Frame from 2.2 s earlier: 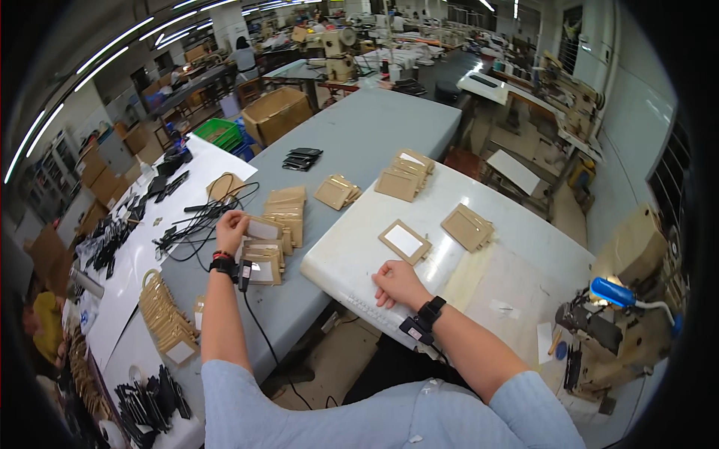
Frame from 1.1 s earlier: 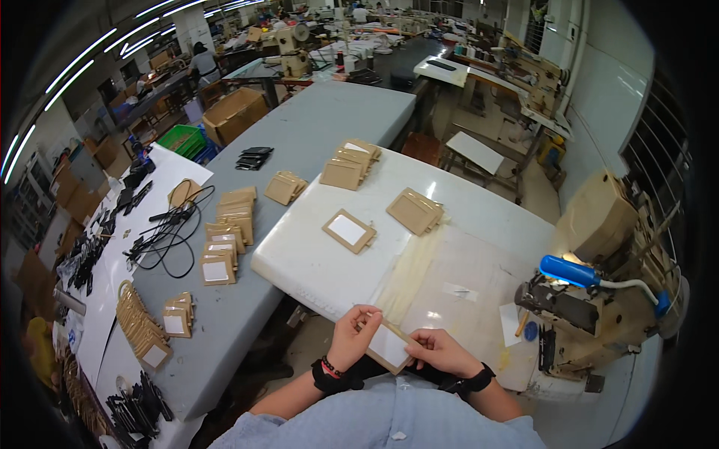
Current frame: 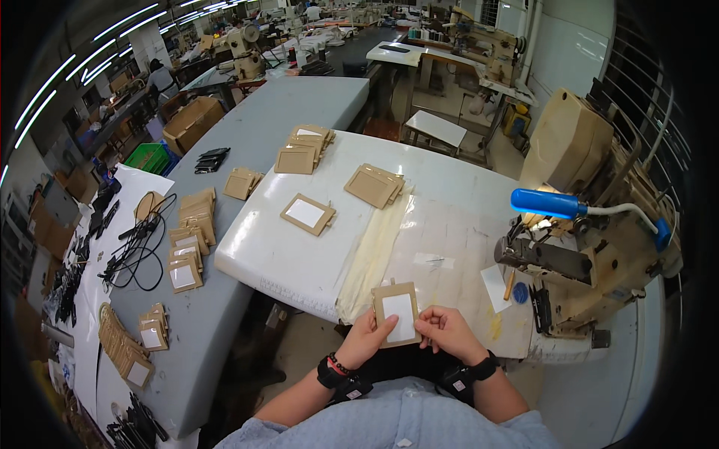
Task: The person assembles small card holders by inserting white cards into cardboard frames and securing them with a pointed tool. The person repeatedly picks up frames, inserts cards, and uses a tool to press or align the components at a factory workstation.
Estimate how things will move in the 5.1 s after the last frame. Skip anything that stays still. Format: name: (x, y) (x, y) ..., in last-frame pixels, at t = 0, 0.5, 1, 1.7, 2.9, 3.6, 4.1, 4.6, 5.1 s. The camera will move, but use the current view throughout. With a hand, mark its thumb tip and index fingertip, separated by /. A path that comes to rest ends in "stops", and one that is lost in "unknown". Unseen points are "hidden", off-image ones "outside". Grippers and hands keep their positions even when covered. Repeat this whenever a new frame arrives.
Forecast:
tan card holder with white card: (397, 314) (395, 313) (394, 311) (401, 307) (411, 298) (413, 292) (409, 301) (415, 330) (404, 347)
tan card holder with white card: (307, 213) (307, 213) (307, 213) (311, 217) (342, 320) (143, 376) stops
left hand: (394, 317)/(400, 310) (394, 315)/(397, 306) (391, 312)/(391, 306) (326, 235)/(296, 197) (326, 321)/(352, 303) (155, 360)/(127, 380) (161, 354)/(125, 362) (396, 339)/(401, 318) (406, 343)/(412, 336)
right hand: (417, 324)/(417, 327) (415, 321)/(414, 326) (414, 322)/(413, 326) (419, 317)/(418, 322) (430, 306)/(431, 313) (433, 297)/(435, 306) (426, 311)/(427, 316) (439, 350)/(439, 350) (448, 336)/(452, 329)

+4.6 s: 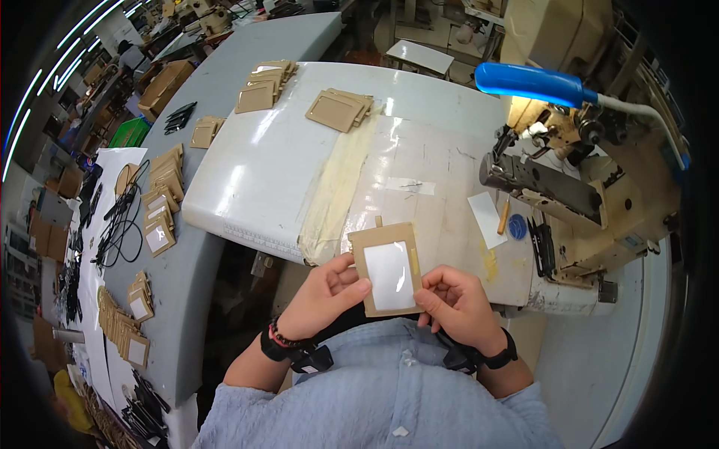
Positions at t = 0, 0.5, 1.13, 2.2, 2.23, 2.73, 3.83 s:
tan card holder with white card: (388, 271) (376, 292) (377, 299) (378, 297) (378, 296) (374, 297) (383, 294)
awl with wooden handle: (503, 216) (503, 216) (503, 216) (503, 216) (503, 216) (502, 211) (429, 266)
left hand: (365, 282)/(372, 256) (377, 287)/(387, 278) (384, 300)/(387, 289) (378, 293)/(385, 277) (378, 294)/(385, 277) (375, 291)/(383, 278) (367, 270)/(375, 249)
right hand: (418, 296)/(419, 296) (426, 280)/(428, 270) (415, 285)/(414, 278) (517, 227)/(527, 220) (515, 226)/(525, 217) (505, 222)/(511, 202) (416, 280)/(405, 271)

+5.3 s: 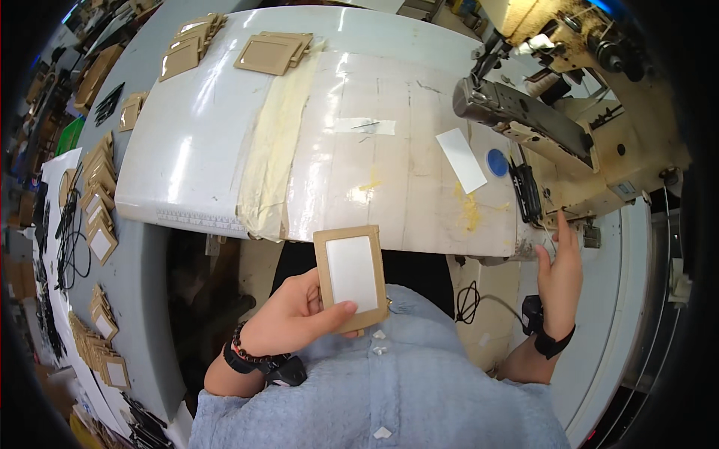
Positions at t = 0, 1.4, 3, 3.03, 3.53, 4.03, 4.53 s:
tan card holder with white card: (352, 277) (355, 273) (374, 273) (375, 273) (353, 249) (349, 247) (346, 238)
awl with wooden handle: hidden hidden hidden hidden (368, 236) (362, 220) (373, 227)
left hand: (355, 306)/(362, 281) (356, 301)/(363, 273) (378, 304)/(385, 289) (377, 303)/(384, 289) (355, 269)/(365, 258) (354, 263)/(363, 252) (350, 255)/(360, 242)
right hand: (541, 251)/(561, 211) (547, 229)/(557, 213) (396, 292)/(374, 271) (395, 292)/(373, 271) (372, 243)/(357, 233) (362, 229)/(349, 219) (378, 237)/(361, 223)

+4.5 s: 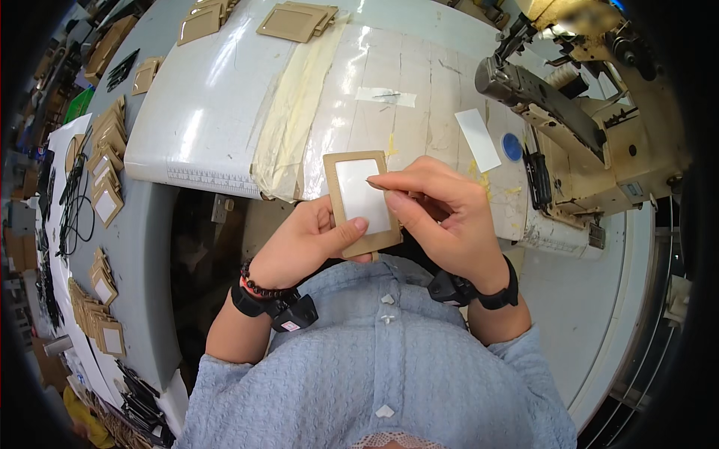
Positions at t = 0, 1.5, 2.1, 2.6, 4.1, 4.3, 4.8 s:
tan card holder with white card: (362, 202) (352, 203) (387, 216) hidden (369, 208) (365, 203) (366, 197)
awl with wooden handle: (393, 189) (374, 194) (372, 155) (346, 124) (365, 202) (364, 205) (365, 192)
left hand: (366, 219)/(375, 209) (348, 215)/(360, 204) (390, 227)/(392, 216) (412, 240)/(420, 232) (362, 228)/(380, 213) (357, 224)/(378, 211) unknown
right hand: (396, 200)/(381, 184) (382, 200)/(366, 187) (368, 158)/(358, 146) (363, 139)/(351, 117) (392, 212)/(374, 194) (394, 215)/(375, 197) (400, 209)/(375, 187)

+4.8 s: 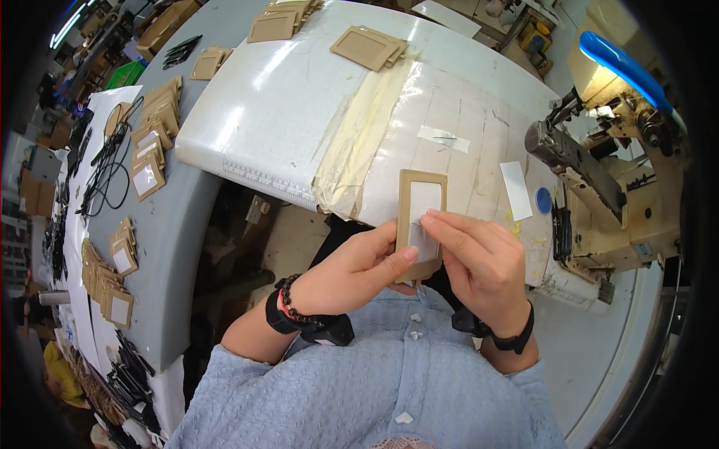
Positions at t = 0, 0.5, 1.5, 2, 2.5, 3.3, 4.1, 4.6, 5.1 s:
awl with wooden handle: (424, 223) (424, 222) (423, 225) (420, 229) (415, 230) (414, 235) hidden hidden hidden
right hand: (448, 243)/(434, 221) (452, 242)/(437, 219) (429, 231)/(436, 224) (423, 231)/(436, 228) (417, 233)/(432, 229) (417, 240)/(430, 232) (443, 242)/(434, 219) stops

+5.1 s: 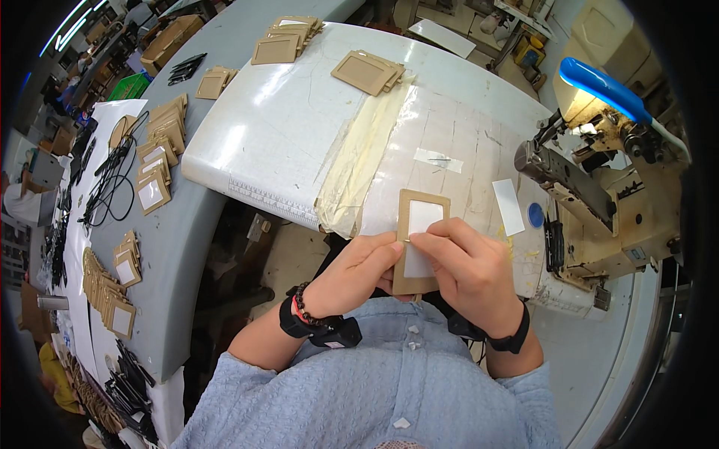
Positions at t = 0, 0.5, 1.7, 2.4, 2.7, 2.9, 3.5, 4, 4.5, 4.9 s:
awl with wooden handle: hidden hidden (411, 255) (415, 236) (413, 242) (413, 243) (414, 243) (412, 241) (411, 243) (409, 247)
left hand: (396, 242)/(418, 253) (396, 240)/(417, 253) (394, 248)/(414, 264) (398, 259)/(416, 254) stops
right hand: (435, 257)/(425, 238) (440, 255)/(424, 237) (418, 256)/(422, 251) (425, 243)/(429, 240) (435, 251)/(428, 244) (435, 253)/(428, 244) (434, 254)/(431, 245) (432, 252)/(430, 248) (420, 246)/(429, 244) (416, 248)/(425, 247)

